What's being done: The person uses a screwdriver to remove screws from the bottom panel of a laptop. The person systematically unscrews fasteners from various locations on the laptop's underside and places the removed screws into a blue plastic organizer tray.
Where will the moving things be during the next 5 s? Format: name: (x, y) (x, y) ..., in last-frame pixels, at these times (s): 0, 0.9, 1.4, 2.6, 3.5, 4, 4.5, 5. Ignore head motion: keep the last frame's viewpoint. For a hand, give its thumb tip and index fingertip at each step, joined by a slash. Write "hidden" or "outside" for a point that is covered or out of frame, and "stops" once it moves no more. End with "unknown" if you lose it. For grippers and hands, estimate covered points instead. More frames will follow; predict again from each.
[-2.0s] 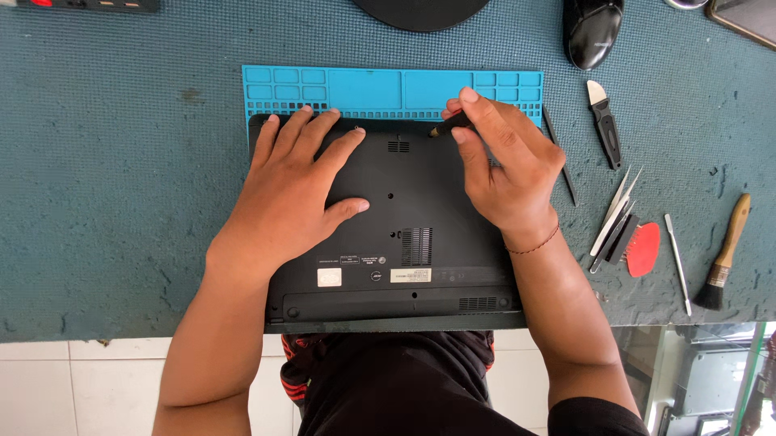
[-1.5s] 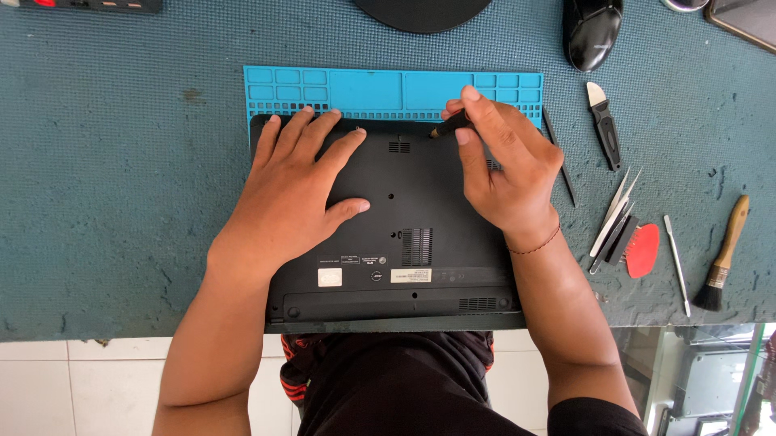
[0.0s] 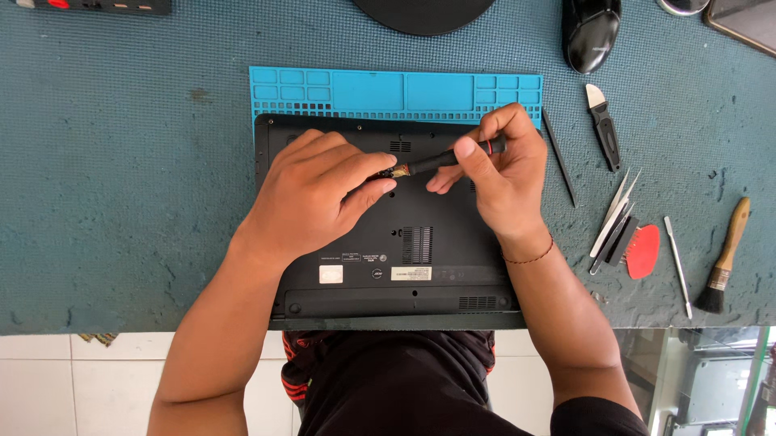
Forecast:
black and red screwdriver: (441, 159) (443, 171) (458, 149) (450, 140) (364, 111) (366, 108) (361, 112) (358, 115)
left hand: (392, 175)/(389, 163) (380, 175)/(379, 175) (377, 157)/(363, 156) (356, 155)/(354, 181) (356, 183)/(336, 119) (358, 185)/(336, 118) (359, 185)/(336, 118) (353, 184)/(337, 124)
right hand: (459, 139)/(485, 144) (459, 151)/(487, 161) (486, 150)/(513, 135) (464, 141)/(500, 82) (380, 110)/(385, 64) (384, 108)/(381, 70) (375, 114)/(368, 75) (367, 120)/(357, 79)

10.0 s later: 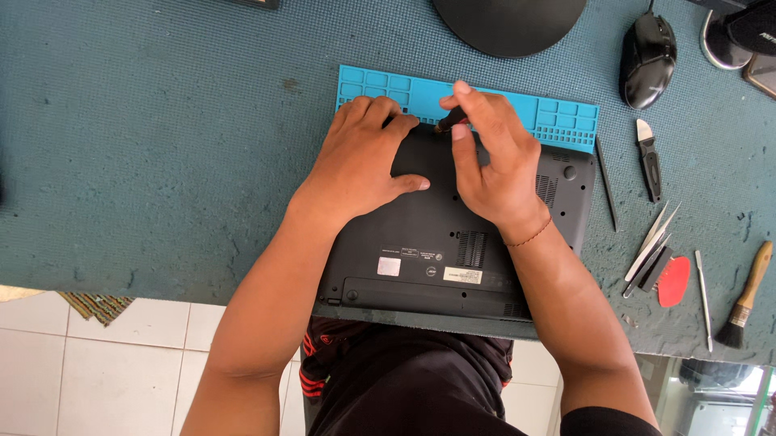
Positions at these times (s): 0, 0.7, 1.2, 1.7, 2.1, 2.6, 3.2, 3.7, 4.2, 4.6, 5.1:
right hand: (468, 121)/(459, 89) (457, 114)/(465, 87) (458, 117)/(473, 80) (469, 117)/(469, 82) (455, 118)/(465, 83) (463, 113)/(476, 77) (471, 112)/(473, 73) (471, 113)/(473, 76) (473, 109)/(469, 77) (465, 111)/(478, 72) (476, 110)/(482, 70)

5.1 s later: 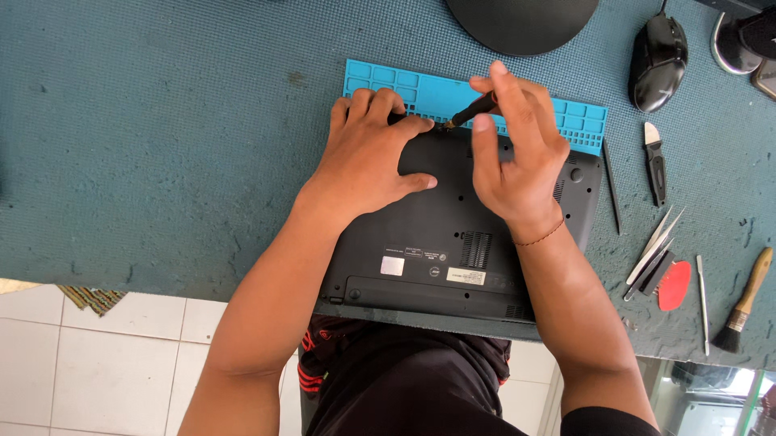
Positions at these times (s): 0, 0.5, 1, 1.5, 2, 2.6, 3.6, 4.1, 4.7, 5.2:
black and red screwdriver: (472, 110) (470, 112) (470, 112) (463, 116) (466, 116) (468, 114) (519, 125) (523, 124) (528, 121) (547, 121)
left hand: (433, 184)/(429, 123) (433, 186)/(428, 121) (434, 175)/(430, 116) (431, 176)/(415, 120) (432, 176)/(414, 120) (431, 176)/(415, 119) (462, 145)/(468, 126) (469, 149)/(468, 125) (455, 128)/(452, 139) (447, 130)/(448, 121)
right hand: (488, 110)/(498, 69) (485, 110)/(486, 82) (484, 110)/(488, 78) (476, 114)/(478, 82) (467, 109)/(476, 86) (475, 108)/(481, 82) (538, 141)/(589, 82) (537, 127)/(578, 86) (547, 118)/(581, 86) (578, 125)/(613, 100)

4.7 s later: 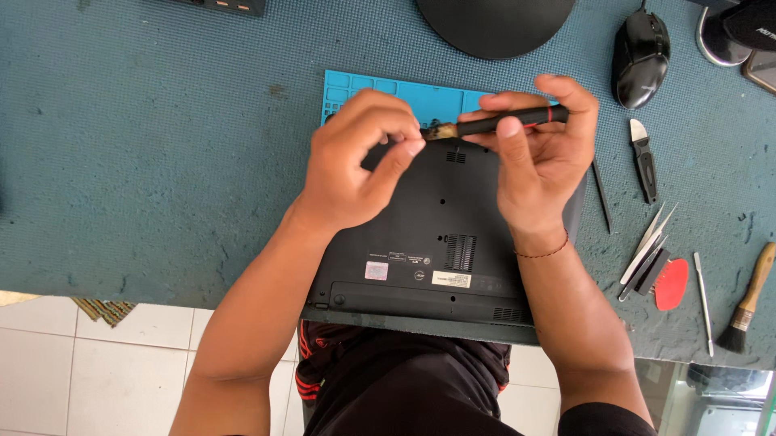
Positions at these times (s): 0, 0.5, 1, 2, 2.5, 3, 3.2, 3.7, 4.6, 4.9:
black and red screwdriver: (491, 124) (510, 123) (507, 134) (451, 143) (347, 106) (331, 99) (320, 103) (316, 103) (325, 109) (326, 109)
left hand: (415, 134)/(414, 144) (413, 135)/(414, 126) (412, 135)/(411, 127) (378, 165)/(384, 120) (340, 169)/(328, 112) (340, 169)/(328, 116) (345, 168)/(329, 118) (341, 172)/(326, 118) (347, 175)/(319, 123) (349, 176)/(313, 139)
right hand: (508, 120)/(541, 87) (538, 126)/(573, 99) (538, 141)/(575, 123) (458, 124)/(510, 73) (351, 96)/(352, 42) (335, 93)/(311, 44) (341, 103)/(301, 49) (332, 104)/(302, 63) (335, 107)/(319, 77) (356, 104)/(325, 69)

